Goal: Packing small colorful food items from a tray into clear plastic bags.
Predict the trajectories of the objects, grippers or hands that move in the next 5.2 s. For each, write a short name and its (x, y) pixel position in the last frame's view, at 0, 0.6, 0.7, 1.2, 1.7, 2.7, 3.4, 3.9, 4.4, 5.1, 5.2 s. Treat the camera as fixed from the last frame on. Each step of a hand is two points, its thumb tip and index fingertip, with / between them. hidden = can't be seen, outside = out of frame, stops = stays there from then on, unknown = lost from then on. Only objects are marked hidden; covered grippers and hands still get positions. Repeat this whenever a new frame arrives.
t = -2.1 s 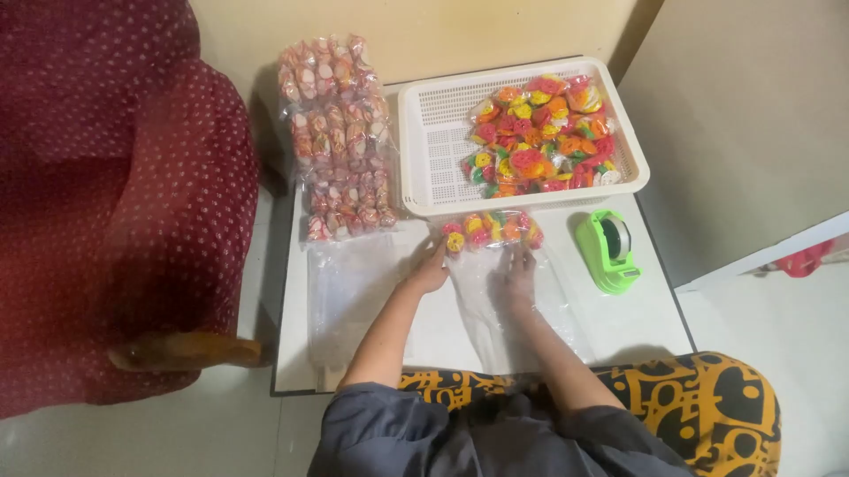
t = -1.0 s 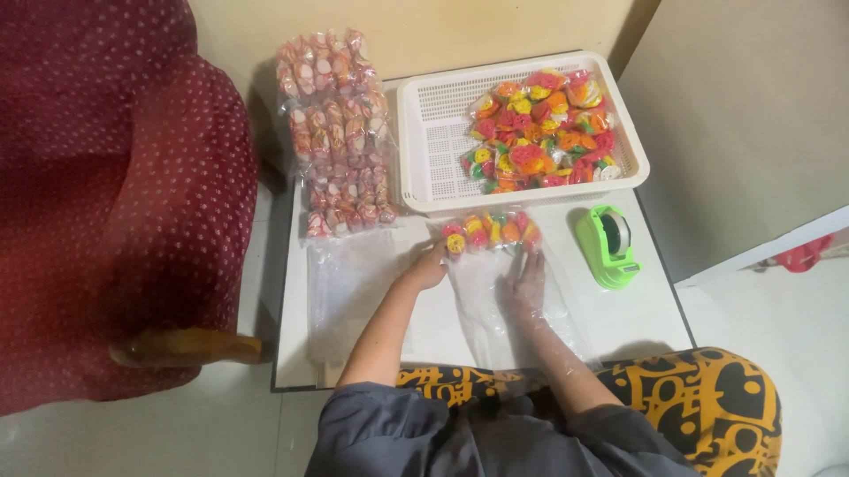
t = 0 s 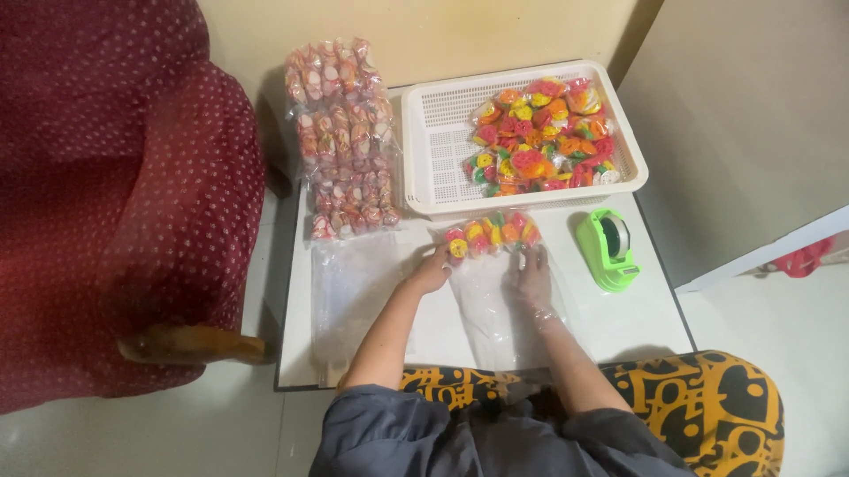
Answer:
left hand: (448, 271)/(448, 245) (448, 272)/(450, 248) (449, 273)/(451, 250) (450, 275)/(451, 249) (451, 275)/(451, 249) (450, 275)/(448, 243) (452, 275)/(449, 242) (453, 275)/(451, 241) (450, 274)/(450, 242) (458, 271)/(457, 240) (468, 280)/(470, 247)
right hand: (516, 272)/(520, 253) (506, 268)/(522, 250) (507, 266)/(520, 256) (510, 268)/(526, 252) (494, 272)/(505, 246) (489, 261)/(498, 247) (472, 277)/(462, 258) (470, 276)/(460, 253) (499, 270)/(508, 245) (514, 372)/(502, 326) (520, 342)/(511, 301)

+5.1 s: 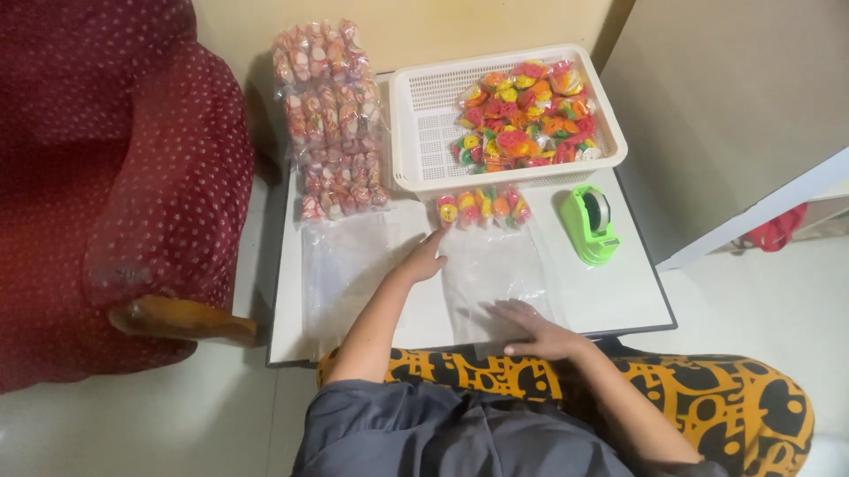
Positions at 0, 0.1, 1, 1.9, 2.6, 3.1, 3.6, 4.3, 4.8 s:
red and orange snack packet: (515, 143) (515, 143) (515, 143) (515, 143) (506, 142) (549, 192) (509, 256) (479, 252) (485, 253)
left hand: (446, 258)/(445, 229) (455, 265)/(457, 234) (486, 274)/(477, 256) (470, 265)/(468, 257) (472, 263)/(469, 254) (474, 253)/(472, 243) (474, 252)/(478, 244) (475, 258)/(477, 250) (470, 265)/(472, 251)
right hand: (500, 350)/(489, 309) (505, 322)/(497, 284) (475, 283)/(477, 264) (520, 165)/(521, 155) (506, 152)/(511, 144) (580, 208)/(590, 190) (516, 277)/(512, 260) (502, 290)/(489, 265) (549, 191)/(546, 178)

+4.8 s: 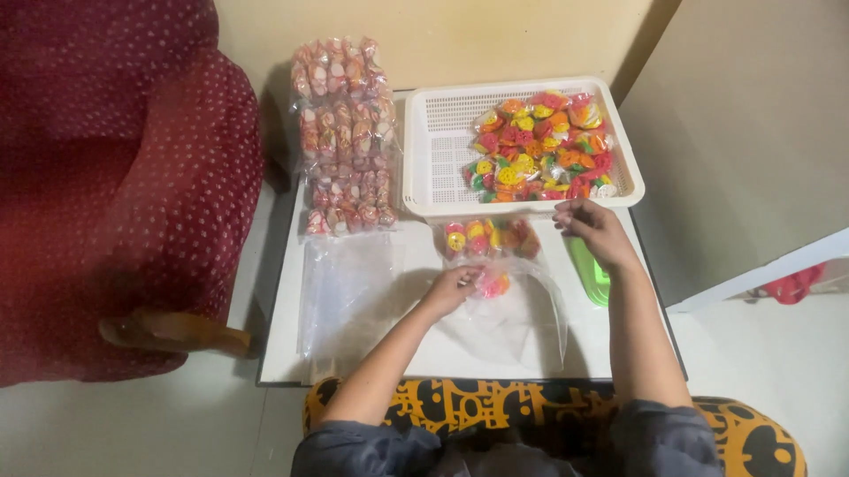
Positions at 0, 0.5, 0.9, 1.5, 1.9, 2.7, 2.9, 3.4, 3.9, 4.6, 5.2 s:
yellow, white and green snack packet: (515, 172) (505, 181) (505, 177) (571, 244) (516, 322) (506, 281) (514, 274) stops
pink, white and green snack packet: (480, 175) (480, 175) (480, 175) (480, 175) (480, 175) (480, 175) (480, 175) (480, 175) (486, 177) (507, 165) (589, 249)
left hand: (474, 288)/(478, 273) (477, 288)/(478, 283) (478, 285)/(479, 283) (477, 285)/(477, 280) (475, 281)/(476, 277) (488, 296)/(491, 288) (479, 294)/(480, 288) (478, 292)/(480, 288) (472, 284)/(477, 277) (468, 279)/(471, 273) (489, 312)/(487, 293)
right hand: (562, 221)/(560, 207) (506, 179)/(505, 164) (495, 189)/(503, 168) (583, 260)/(568, 232) (519, 345)/(515, 314) (502, 270)/(507, 265) (504, 333)/(503, 318) (542, 215)/(541, 204) (481, 186)/(490, 173) (501, 172)/(506, 151) (577, 275)/(576, 242)

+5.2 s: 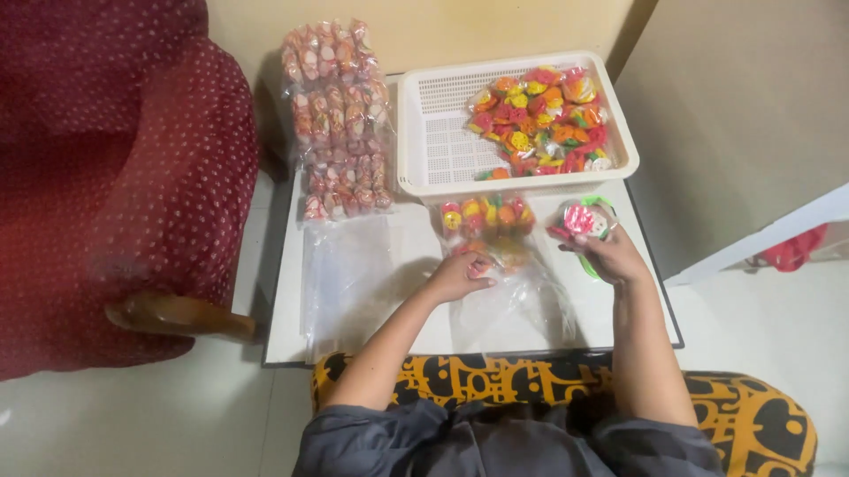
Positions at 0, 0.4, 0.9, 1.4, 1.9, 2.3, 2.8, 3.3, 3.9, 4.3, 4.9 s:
pink, white and green snack packet: (581, 223) (548, 315) (518, 298) (506, 286) (503, 283) stops
orange, red and yellow snack packet: hidden hidden hidden hidden hidden (549, 167) (549, 167) (546, 171) (577, 168) (588, 249) (529, 332)
left hand: (483, 291)/(481, 273) (484, 302)/(485, 282) (479, 286)/(487, 281) (478, 282)/(485, 274) (465, 266)/(469, 253) (437, 240)/(438, 230) (432, 233)/(430, 225) (427, 230)/(426, 223) (429, 240)/(430, 232) (453, 266)/(456, 255) (448, 261)/(451, 249)
right hand: (569, 250)/(568, 217) (559, 327)/(552, 299) (518, 313)/(519, 289) (510, 293)/(515, 284) (510, 293)/(512, 281) (540, 307)/(537, 301) (577, 177)/(573, 164) (547, 186)/(548, 172) (615, 157)/(582, 155) (601, 255)/(587, 235) (526, 343)/(524, 314)

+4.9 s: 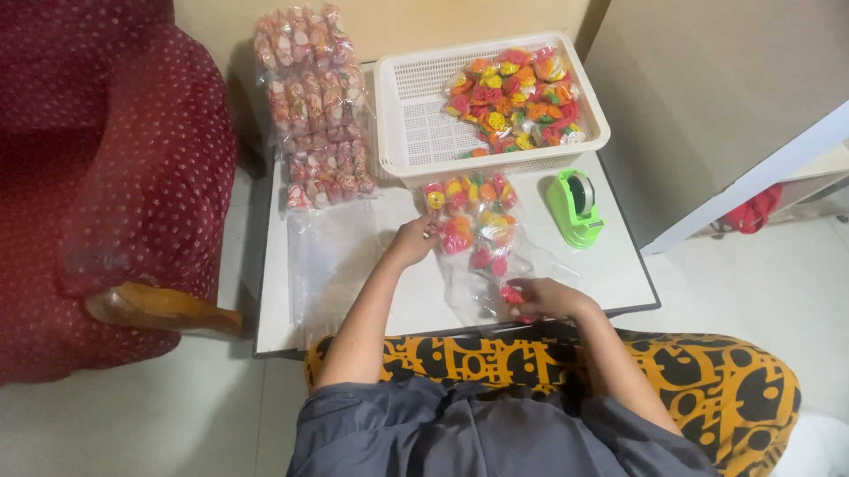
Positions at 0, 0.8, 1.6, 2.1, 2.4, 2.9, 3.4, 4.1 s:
orange, red and yellow snack packet: (517, 299) (515, 252) (521, 250) stops
red, green and white snack packet: (570, 135) (570, 135) (570, 135) (561, 138) (561, 137) (577, 155) (583, 247) (501, 270)
left hand: (436, 239)/(439, 228) (436, 238)/(438, 228) (431, 232)/(434, 221) (431, 226)/(433, 218) (430, 224)/(428, 215) (431, 237)/(431, 227) (451, 268)/(452, 257) (444, 257)/(443, 248)
right hand: (515, 313)/(511, 287) (525, 235)/(513, 246) (545, 238)/(534, 234) (548, 144)/(560, 130) (547, 150)/(568, 128) (610, 147)/(574, 134) (595, 261)/(570, 236) (505, 291)/(507, 261)

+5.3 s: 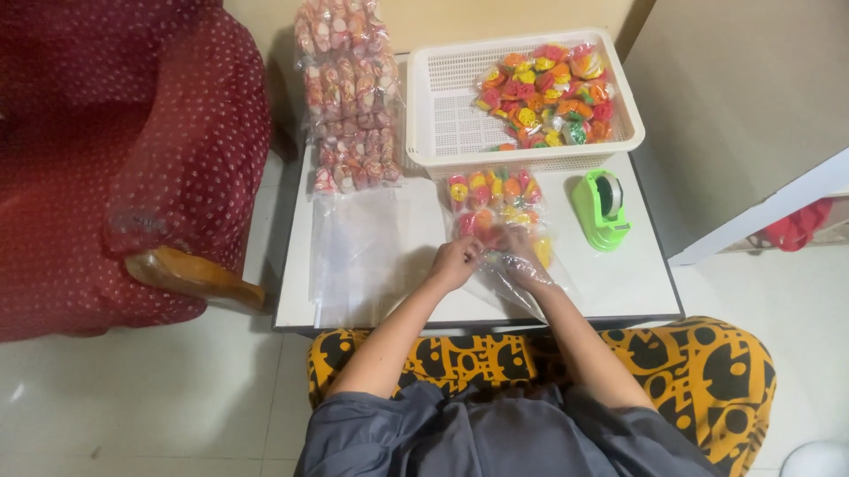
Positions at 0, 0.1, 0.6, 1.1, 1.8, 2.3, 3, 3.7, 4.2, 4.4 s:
left hand: (477, 261)/(480, 251) (473, 265)/(479, 254) (474, 270)/(481, 264) (447, 241)/(448, 234) (455, 222)/(460, 231) (458, 221)/(458, 221) (461, 224)/(460, 222) (456, 225)/(469, 205) stops
right hand: (490, 257)/(491, 231) (497, 256)/(494, 229) (482, 256)/(477, 245) (488, 254)/(488, 231) (472, 267)/(463, 243) (477, 255)/(467, 228) stops

